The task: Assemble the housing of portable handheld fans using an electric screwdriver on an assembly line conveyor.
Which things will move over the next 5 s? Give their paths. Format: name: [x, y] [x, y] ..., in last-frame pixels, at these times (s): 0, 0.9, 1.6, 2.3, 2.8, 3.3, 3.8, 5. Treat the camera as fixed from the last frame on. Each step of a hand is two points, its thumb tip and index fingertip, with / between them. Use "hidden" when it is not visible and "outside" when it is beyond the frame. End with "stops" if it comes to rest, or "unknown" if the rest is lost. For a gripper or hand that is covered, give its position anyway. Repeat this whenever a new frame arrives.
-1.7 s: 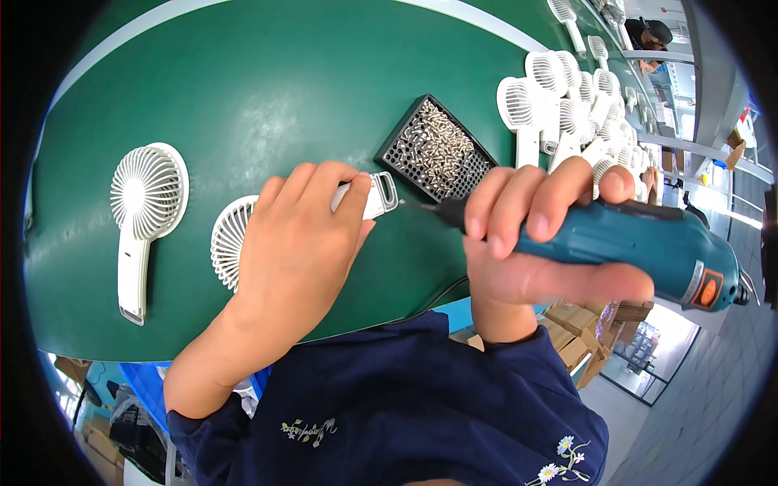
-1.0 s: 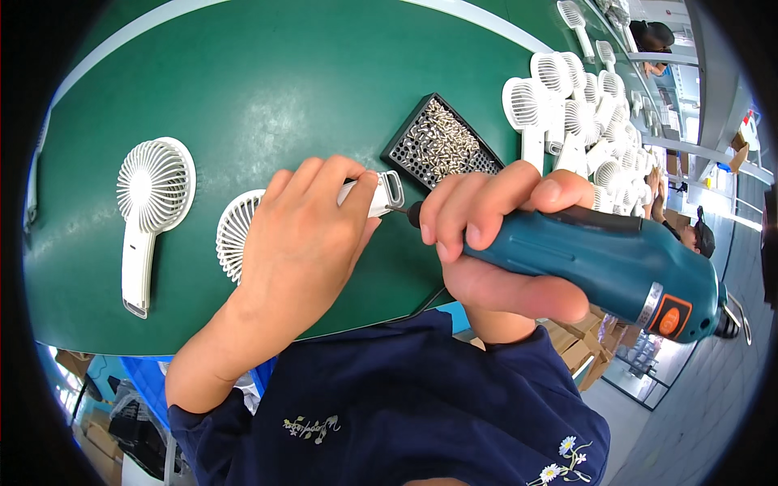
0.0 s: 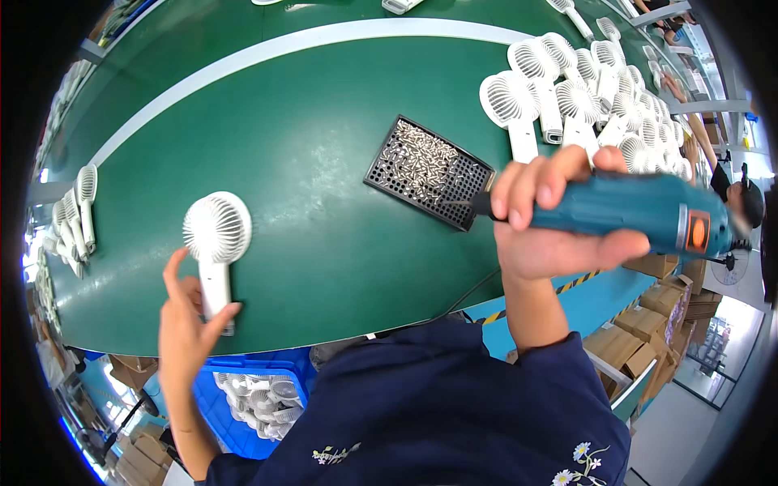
teal electric screwdriver: [608, 209] [555, 210] [553, 210] [524, 206] [545, 205] [543, 210] [542, 184] [513, 265]
white handheld fan: [216, 252] [315, 216] [323, 208] [323, 209] [322, 208] [324, 207] [324, 207] [317, 208]
left hand: [232, 306]/[180, 245] [366, 241]/[345, 197] [384, 233]/[367, 192] [384, 231]/[366, 194] [384, 240]/[376, 199] [388, 251]/[385, 242] [396, 263]/[390, 257] [380, 245]/[382, 213]
right hand: [648, 268]/[608, 146] [589, 289]/[510, 146] [629, 306]/[553, 132] [583, 318]/[499, 131] [634, 284]/[546, 124] [645, 269]/[547, 124] [637, 220]/[520, 110] [525, 381]/[481, 206]

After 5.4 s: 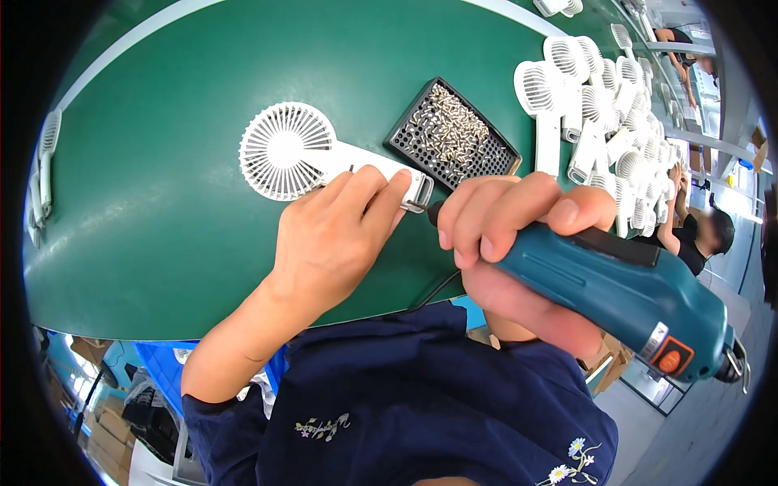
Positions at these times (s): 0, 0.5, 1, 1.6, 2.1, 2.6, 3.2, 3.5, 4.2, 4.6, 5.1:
teal electric screwdriver: [590, 273] [600, 245] [352, 186] [451, 288] [502, 241] [485, 238] [455, 252] stops
white handheld fan: [326, 160] [309, 151] [309, 150] [289, 442] [119, 209] hidden hidden hidden hidden hidden hidden
white handheld fan: hidden hidden hidden hidden hidden hidden [79, 91] [228, 109] [318, 126] stops
white handheld fan: hidden hidden hidden hidden hidden hidden hidden [161, 124] [234, 129] stops
white handheld fan: hidden hidden hidden hidden hidden hidden hidden hidden hidden [62, 129] [172, 119]
white handheld fan: hidden hidden hidden hidden hidden hidden hidden hidden hidden [48, 168] [124, 163]
left hand: [386, 213]/[404, 174] [377, 240]/[382, 185] [324, 208]/[298, 180] [322, 281]/[319, 218] [357, 127]/[348, 117] outside [91, 118]/[71, 126] [228, 181]/[188, 160] [55, 167]/[44, 182] [70, 163]/[56, 177] [166, 238]/[123, 196]
right hand: [566, 381]/[569, 217] [634, 282]/[598, 193] [346, 232]/[368, 192] [365, 297]/[395, 277] [426, 261]/[441, 229] [435, 254]/[450, 229] [414, 267]/[429, 241] stops

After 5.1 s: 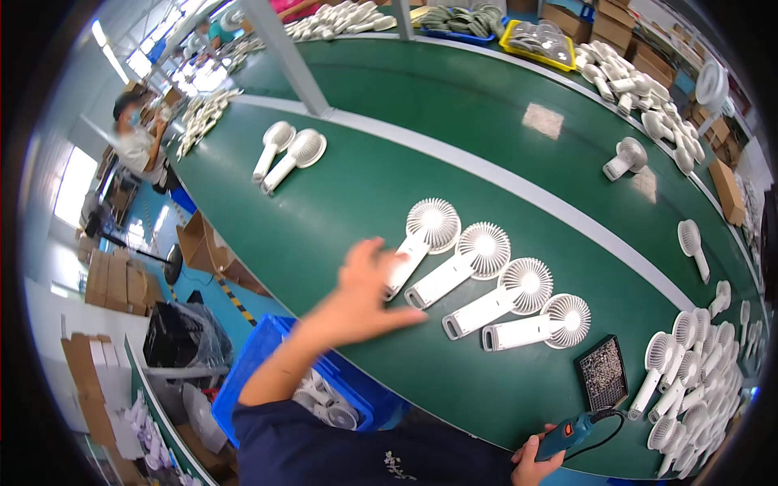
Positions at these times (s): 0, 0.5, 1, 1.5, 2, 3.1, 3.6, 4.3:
teal electric screwdriver: [562, 437] [556, 437] [550, 426] [652, 463] [655, 425] [641, 430] [632, 426] [666, 415]
white handheld fan: [503, 296] [503, 296] [503, 296] [509, 298] [500, 315] stops
pair of white handheld fans: [287, 154] [311, 148] [372, 232] [369, 246] stops
left hand: [412, 313]/[401, 258] [308, 168]/[294, 156] [389, 269]/[358, 239] [509, 375]/[531, 347] [530, 406]/[565, 373] [550, 401]/[561, 392] [552, 396]/[563, 391] [549, 395]/[564, 388]
right hand: [531, 435]/[546, 426] [526, 436]/[544, 424] [519, 435]/[535, 418] outside/[682, 433] [650, 472]/[667, 388] [657, 453]/[669, 396] [636, 442]/[644, 413] [677, 453]/[693, 374]

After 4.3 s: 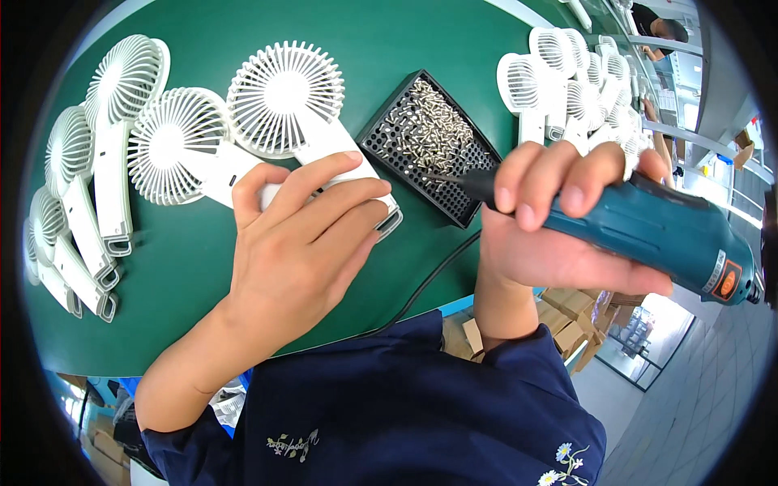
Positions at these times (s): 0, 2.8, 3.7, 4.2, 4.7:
teal electric screwdriver: [626, 228] [615, 278] [604, 299] [608, 271] [616, 251]
white handheld fan: [310, 131] [309, 127] [305, 127] [287, 95] hidden
left hand: [356, 233]/[371, 213] [360, 236]/[381, 215] [357, 234]/[376, 205] [328, 214]/[346, 175] [262, 210]/[301, 141]
right hand: [668, 303]/[670, 147] [646, 357]/[664, 217] [628, 364]/[652, 222] [631, 332]/[640, 217] [627, 314]/[643, 198]

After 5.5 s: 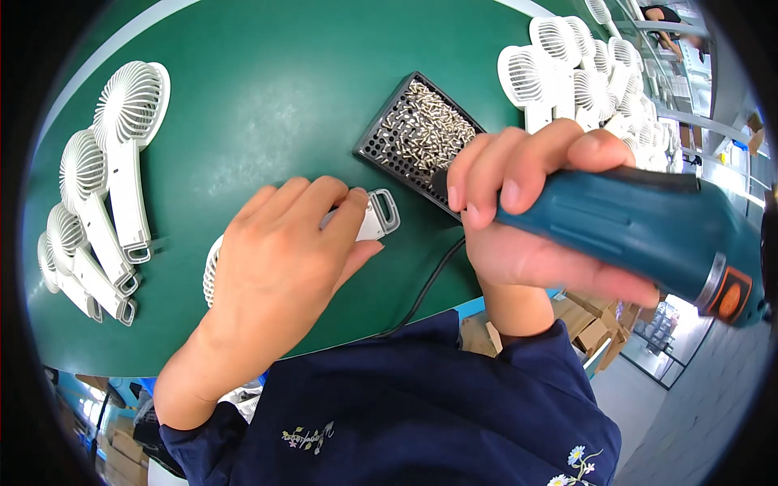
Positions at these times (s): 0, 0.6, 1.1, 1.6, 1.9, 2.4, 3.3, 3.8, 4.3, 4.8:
teal electric screwdriver: [614, 225] [594, 264] [591, 266] [604, 167] [622, 226] [610, 281] [582, 335] [618, 310] [608, 276] [594, 251]
white handheld fan: [128, 143] [128, 143] [128, 143] [128, 143] [128, 143] [128, 143] [128, 143] [128, 143] [128, 143] [184, 193]
left hand: [356, 250]/[355, 203] [354, 244]/[353, 201] [357, 248]/[355, 206] [361, 246]/[357, 199] [362, 241]/[360, 201] [370, 245]/[368, 230] [363, 253]/[388, 219] [347, 244]/[373, 190] outside [240, 247]/[237, 195]
right hand: [642, 326]/[610, 132] [674, 398]/[685, 110] [665, 371]/[676, 143] [678, 289]/[613, 56] [695, 321]/[692, 131] [683, 365]/[691, 179] [607, 418]/[603, 277] [660, 378]/[679, 266] [641, 316]/[628, 230] [612, 325]/[608, 184]

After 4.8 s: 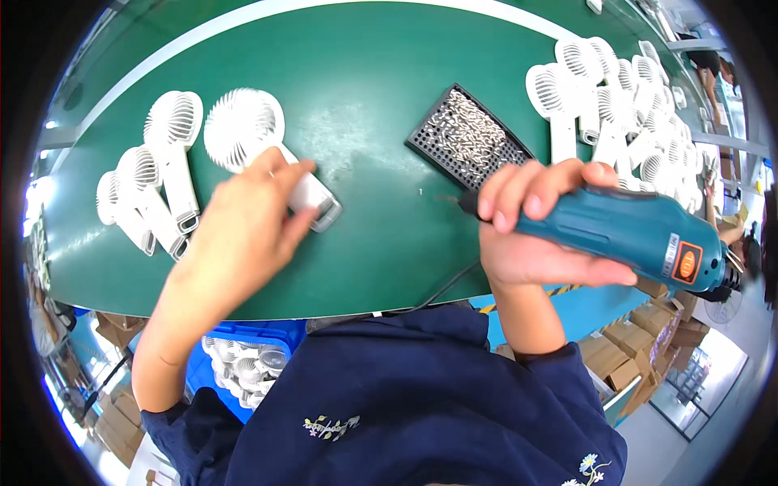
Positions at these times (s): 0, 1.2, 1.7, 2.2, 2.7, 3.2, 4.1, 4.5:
teal electric screwdriver: [602, 227] [630, 225] [630, 211] [615, 203] [570, 240] [562, 225] [603, 133] [622, 191]
white handheld fan: [265, 154] [326, 202] [315, 196] [314, 197] [318, 201] [317, 202] [330, 211] [322, 210]
left hand: [301, 210]/[306, 167] [406, 239]/[414, 225] [403, 235]/[410, 223] [411, 242]/[421, 222] [361, 237]/[377, 202] [362, 235]/[379, 200] [375, 230]/[378, 192] [410, 215]/[415, 193]
right hand: [628, 310]/[603, 160] [648, 296]/[603, 167] [648, 281]/[595, 154] [680, 254]/[624, 125] [628, 349]/[576, 142] [621, 341]/[550, 125] [657, 244]/[578, 51] [716, 272]/[658, 95]

